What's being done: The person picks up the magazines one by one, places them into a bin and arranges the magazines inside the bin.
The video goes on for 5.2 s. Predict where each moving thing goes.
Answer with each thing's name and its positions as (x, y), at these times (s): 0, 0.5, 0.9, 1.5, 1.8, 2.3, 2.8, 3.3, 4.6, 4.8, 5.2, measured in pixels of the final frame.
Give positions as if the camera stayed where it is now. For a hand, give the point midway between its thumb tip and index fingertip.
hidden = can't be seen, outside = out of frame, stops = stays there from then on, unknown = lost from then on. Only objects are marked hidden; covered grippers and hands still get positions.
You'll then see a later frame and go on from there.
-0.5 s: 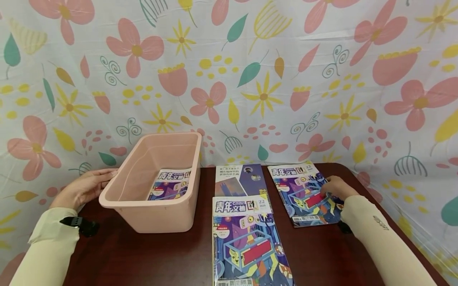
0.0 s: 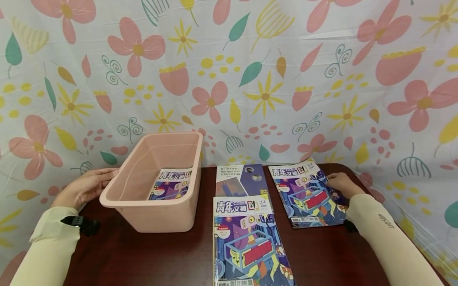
purple illustrated magazine: (307, 193) (308, 194) (309, 194) (309, 192) (311, 191) (309, 188) (305, 186) (299, 183) (281, 171) (279, 170) (276, 168)

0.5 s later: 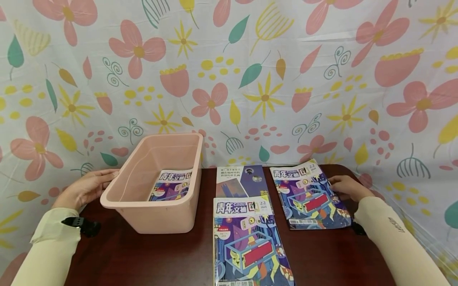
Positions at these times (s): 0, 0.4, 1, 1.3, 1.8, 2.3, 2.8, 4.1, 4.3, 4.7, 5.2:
purple illustrated magazine: (308, 195) (309, 195) (309, 193) (311, 192) (309, 189) (305, 186) (299, 184) (281, 172) (279, 171) (276, 169) (270, 167)

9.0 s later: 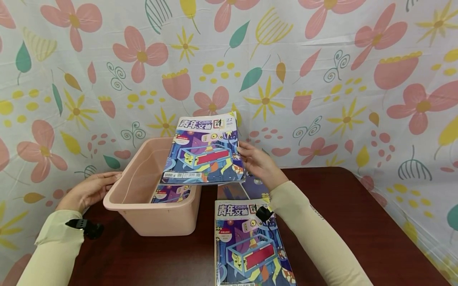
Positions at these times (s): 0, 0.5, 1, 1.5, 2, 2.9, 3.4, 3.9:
purple illustrated magazine: (205, 149) (203, 148) (202, 148) (191, 152) (183, 157) (176, 159) (174, 163) (173, 164)
left hand: (130, 175) (138, 174) (147, 173) unknown
right hand: (246, 144) (245, 144) (243, 144) (231, 146) (223, 149) (217, 151) (212, 151) (211, 151)

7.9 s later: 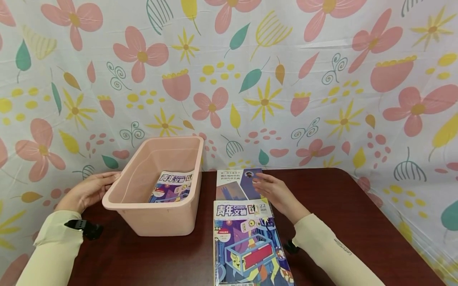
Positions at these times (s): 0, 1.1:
right hand: (265, 178) (283, 193)

